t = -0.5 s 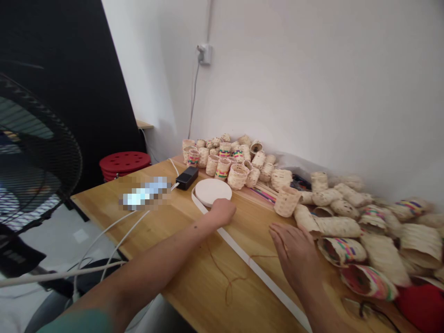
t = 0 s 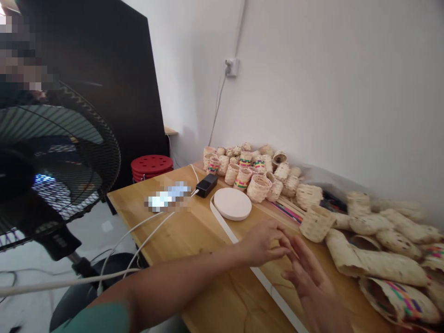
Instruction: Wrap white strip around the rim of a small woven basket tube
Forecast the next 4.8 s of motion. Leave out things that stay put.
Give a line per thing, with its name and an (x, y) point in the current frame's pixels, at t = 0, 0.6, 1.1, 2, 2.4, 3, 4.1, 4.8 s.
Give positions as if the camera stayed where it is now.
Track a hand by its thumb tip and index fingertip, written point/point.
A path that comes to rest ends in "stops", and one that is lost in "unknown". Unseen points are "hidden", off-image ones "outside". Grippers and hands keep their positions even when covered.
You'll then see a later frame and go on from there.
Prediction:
red thread: (272, 273) (286, 272) (284, 271) (316, 281) (295, 263) (276, 277) (244, 221) (251, 218)
left hand: (291, 251)/(289, 250) (298, 256)/(299, 252) (297, 248)/(294, 250) (229, 186)/(228, 186) (225, 187)/(225, 189) (236, 189)/(235, 191) (236, 180)/(234, 179) (239, 182)/(237, 182)

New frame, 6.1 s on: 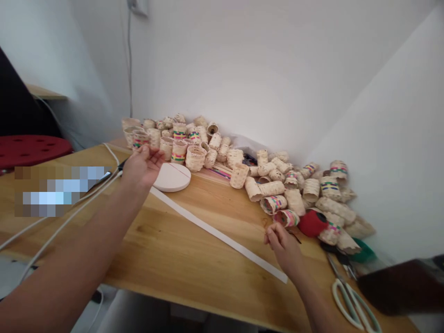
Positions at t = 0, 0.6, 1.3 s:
red thread: (215, 196) (217, 217) (209, 220)
left hand: (147, 147)/(148, 146) (210, 208)/(214, 190) (197, 198)/(195, 201)
right hand: (267, 228)/(268, 239) (221, 218)/(219, 226) (251, 239)/(243, 232)

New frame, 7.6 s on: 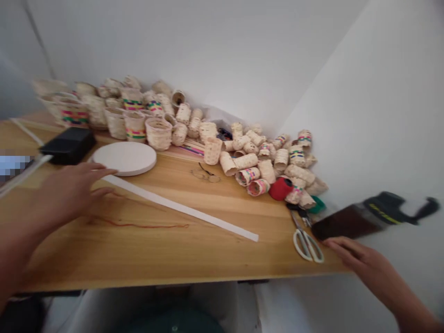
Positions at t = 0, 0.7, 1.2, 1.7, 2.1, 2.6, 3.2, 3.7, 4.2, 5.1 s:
red thread: (139, 225) (130, 218) (118, 209) (140, 214) (121, 213) (118, 210) (125, 214) (133, 221) (139, 223) (134, 222)
white-handled scissors: (305, 240) (305, 240) (305, 240) (303, 243) (267, 264) (247, 241) (247, 248) (311, 249) (306, 235) (265, 208)
left hand: (117, 180)/(114, 172) (252, 185)/(255, 163) (269, 180)/(266, 190) (229, 185)/(222, 194) (222, 193)/(218, 203) (229, 199)/(225, 202) (233, 205)/(225, 215) (241, 242)/(238, 247) (247, 268)/(237, 273) (239, 257)/(242, 253)

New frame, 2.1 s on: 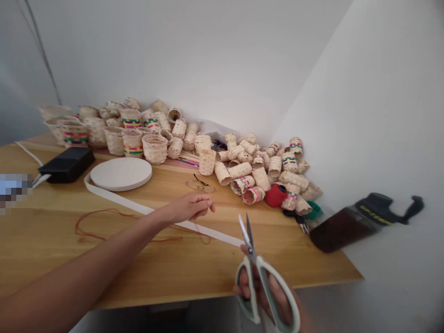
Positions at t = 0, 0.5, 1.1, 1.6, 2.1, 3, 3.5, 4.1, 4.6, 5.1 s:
red thread: (114, 227) (111, 224) (118, 228) (126, 235) (131, 236) (127, 236) (140, 238) (144, 235) (144, 238) (137, 238)
white-handled scissors: (258, 273) (235, 249) (236, 257) (309, 257) (303, 242) (259, 216) stops
left hand: (214, 203)/(212, 213) (221, 208)/(218, 211) (223, 214)/(218, 225) (235, 252)/(232, 257) (239, 279)/(230, 286) (231, 267)/(234, 263) (195, 201)/(203, 192) (188, 203)/(200, 188) (191, 204)/(202, 190) (192, 201)/(193, 204)
right hand: (266, 275)/(245, 260) (235, 244)/(220, 234) (235, 253)/(219, 239) (307, 257)/(305, 240) (287, 226)/(283, 217) (279, 243)/(275, 245) (304, 254)/(298, 232) (203, 202)/(209, 205) (195, 205)/(199, 209) (197, 205)/(201, 214)

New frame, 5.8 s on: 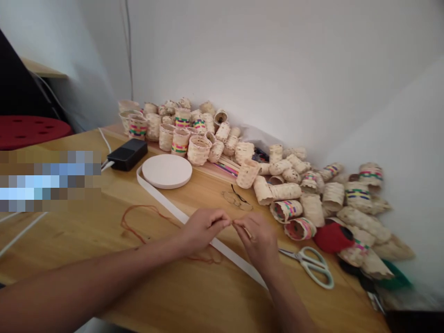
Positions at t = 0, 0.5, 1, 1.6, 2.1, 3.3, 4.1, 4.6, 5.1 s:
red thread: (166, 231) (169, 233) (169, 233) (176, 249) (177, 254) (174, 251) (178, 251) (181, 254) (185, 252)
white strip with roll: (182, 217) (182, 217) (182, 217) (182, 217) (182, 217) (227, 236) (220, 245) stops
left hand: (230, 222)/(225, 231) (226, 216)/(221, 225) (227, 218)/(222, 227) (221, 208)/(216, 216) (226, 214)/(221, 220) (227, 225)/(235, 220) (226, 219)/(231, 215) (231, 236)/(238, 224) (220, 199)/(226, 197)
right hand: (236, 223)/(234, 227) (230, 225)/(236, 231) (233, 224)/(237, 231) (238, 221)/(237, 210) (252, 220)/(251, 211) (234, 232)/(231, 238) (233, 242)/(232, 246) (248, 219)/(247, 226) (301, 207)/(302, 201)

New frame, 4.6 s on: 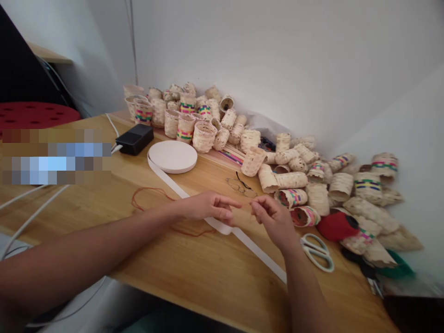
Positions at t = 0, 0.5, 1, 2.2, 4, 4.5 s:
red thread: (187, 231) (191, 231) (194, 231) (228, 201) (213, 204) hidden
left hand: (235, 217)/(242, 207) (225, 183)/(231, 182) (210, 167)/(217, 158) (238, 199)/(234, 213) (98, 103)/(110, 158) unknown
right hand: (253, 203)/(251, 210) (306, 194)/(308, 189) (227, 238)/(228, 239) (237, 207)/(231, 199) unknown

